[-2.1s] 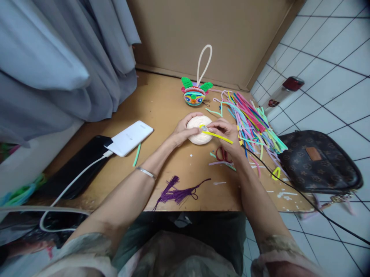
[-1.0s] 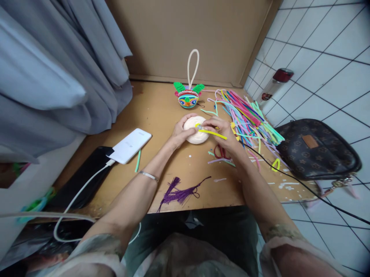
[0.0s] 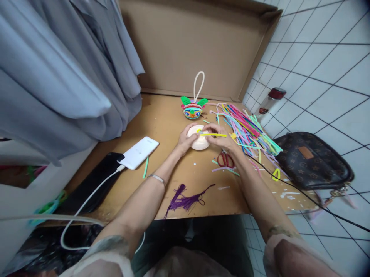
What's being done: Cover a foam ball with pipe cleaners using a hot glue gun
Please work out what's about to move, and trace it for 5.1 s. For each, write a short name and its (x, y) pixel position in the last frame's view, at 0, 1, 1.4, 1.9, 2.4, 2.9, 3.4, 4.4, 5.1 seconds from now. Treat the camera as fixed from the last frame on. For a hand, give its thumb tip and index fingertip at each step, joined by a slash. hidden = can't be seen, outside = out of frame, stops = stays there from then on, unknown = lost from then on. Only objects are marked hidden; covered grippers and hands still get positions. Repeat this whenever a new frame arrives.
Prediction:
left hand: (200, 135)/(197, 125) (200, 135)/(199, 127) (200, 135)/(201, 130) (199, 136)/(201, 131) stops
right hand: (209, 139)/(203, 133) (208, 134)/(204, 134) (207, 135)/(204, 132) (207, 136)/(204, 132) (207, 136)/(203, 132) (207, 137)/(204, 132) (208, 138)/(204, 133) (206, 137)/(206, 132) (204, 131)/(209, 134)

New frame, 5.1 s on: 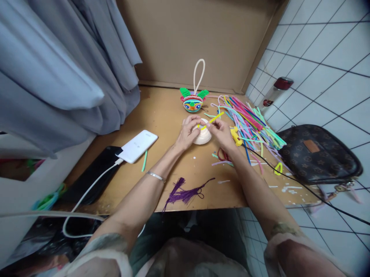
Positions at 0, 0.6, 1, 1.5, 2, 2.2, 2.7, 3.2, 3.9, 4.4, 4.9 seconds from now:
left hand: (199, 128)/(204, 126) (200, 129)/(205, 125) (199, 128)/(205, 125) (200, 128)/(205, 125) (198, 130)/(203, 123) (198, 130)/(200, 121) (197, 130)/(202, 125) (198, 130)/(203, 127) (198, 131)/(199, 122) (198, 131)/(199, 122) (197, 126)/(192, 121)
right hand: (204, 124)/(209, 127) (203, 123)/(209, 129) (208, 129)/(205, 128) (209, 128)/(203, 130) (209, 128)/(201, 131) (209, 128)/(202, 130) (209, 129)/(202, 130) (208, 128)/(203, 131) (208, 128)/(204, 131) (208, 128)/(203, 130) (205, 131)/(206, 122)

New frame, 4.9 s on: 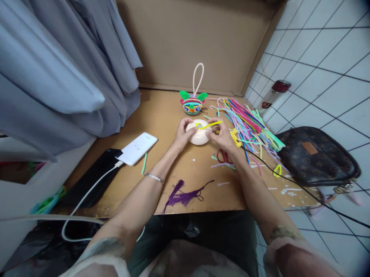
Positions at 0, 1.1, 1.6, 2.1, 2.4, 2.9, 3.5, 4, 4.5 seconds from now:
yellow pipe cleaner: (209, 125) (207, 125) (206, 124) (202, 117) (199, 113) (197, 115) (195, 114) stops
yellow hot glue gun: (235, 136) (235, 136) (235, 136) (235, 136) (226, 133) (232, 115) (236, 125) (231, 136) (231, 136)
right hand: (205, 134)/(205, 124) (201, 136)/(202, 123) (201, 136)/(203, 123) (212, 125)/(214, 121) (223, 136)/(236, 135) (232, 124)/(235, 124) (235, 130)/(238, 132) (247, 125)/(243, 126) (239, 130)/(235, 130)

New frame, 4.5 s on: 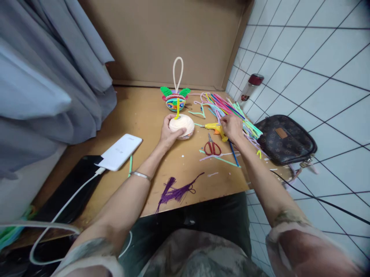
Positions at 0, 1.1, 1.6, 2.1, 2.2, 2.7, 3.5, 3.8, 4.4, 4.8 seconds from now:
cream foam ball: (182, 126) (182, 127) (183, 126) (185, 127) (185, 128) (185, 129) stops
yellow pipe cleaner: (178, 109) (179, 109) (179, 107) (185, 112) (187, 114) (186, 116) (182, 118) (182, 118) (178, 115) (169, 107)
yellow hot glue gun: (216, 129) (216, 129) (216, 129) (212, 129) (213, 129) (221, 114) (209, 114) (209, 114) (207, 115) (206, 116)
left hand: (186, 130)/(175, 118) (186, 130)/(176, 118) (185, 130)/(176, 118) (188, 134)/(179, 118) (188, 135)/(181, 119) (189, 133)/(182, 121) (179, 119)/(182, 120) (183, 125)/(181, 121) (178, 120)/(181, 122) (179, 119)/(182, 122)
right hand: (223, 122)/(219, 123) (204, 99)/(202, 102) (217, 92)/(216, 86) (208, 132)/(218, 132) (213, 134)/(220, 133) (214, 119)/(219, 121) (208, 121)/(215, 113) (209, 122)/(216, 115) (206, 122)/(214, 117) (205, 123)/(213, 118)

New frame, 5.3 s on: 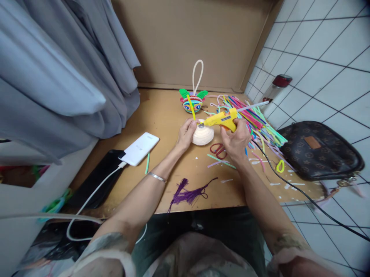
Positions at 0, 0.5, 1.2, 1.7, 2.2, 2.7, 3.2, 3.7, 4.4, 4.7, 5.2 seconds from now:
yellow pipe cleaner: (191, 107) (192, 108) (193, 107) (193, 108) (193, 108) (193, 107) (193, 108) (194, 108) (198, 114) (206, 122) (220, 117)
yellow hot glue gun: (223, 119) (222, 119) (223, 118) (222, 118) (222, 119) (223, 118) (224, 119) (233, 119) (231, 131) (241, 136) (241, 136)
left hand: (195, 121)/(200, 124) (196, 121)/(200, 125) (196, 121)/(200, 125) (196, 121)/(200, 125) (196, 121)/(200, 125) (196, 122)/(200, 125) (196, 121)/(200, 125) (197, 122)/(199, 124) (209, 138)/(199, 122) (211, 140)/(204, 125) (212, 142)/(205, 125)
right hand: (222, 126)/(230, 121) (222, 127)/(229, 121) (224, 126)/(229, 121) (224, 127)/(229, 121) (224, 127)/(229, 122) (224, 126)/(230, 121) (223, 127)/(231, 122) (230, 127)/(238, 124) (231, 131)/(239, 129) (211, 129)/(214, 117) (210, 121)/(214, 128)

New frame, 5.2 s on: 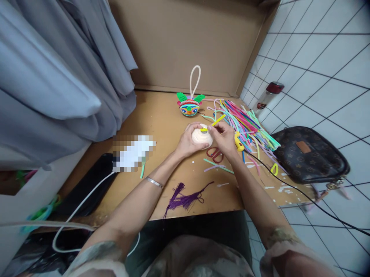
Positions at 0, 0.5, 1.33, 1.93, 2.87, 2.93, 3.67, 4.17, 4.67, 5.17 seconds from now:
yellow pipe cleaner: (217, 122) (219, 124) (216, 125) (214, 127) (214, 127) (215, 127) (214, 128) (215, 128) (216, 128) (216, 131)
left hand: (209, 145)/(202, 129) (208, 145)/(203, 129) (203, 134)/(202, 131) (199, 130)/(201, 130) unknown

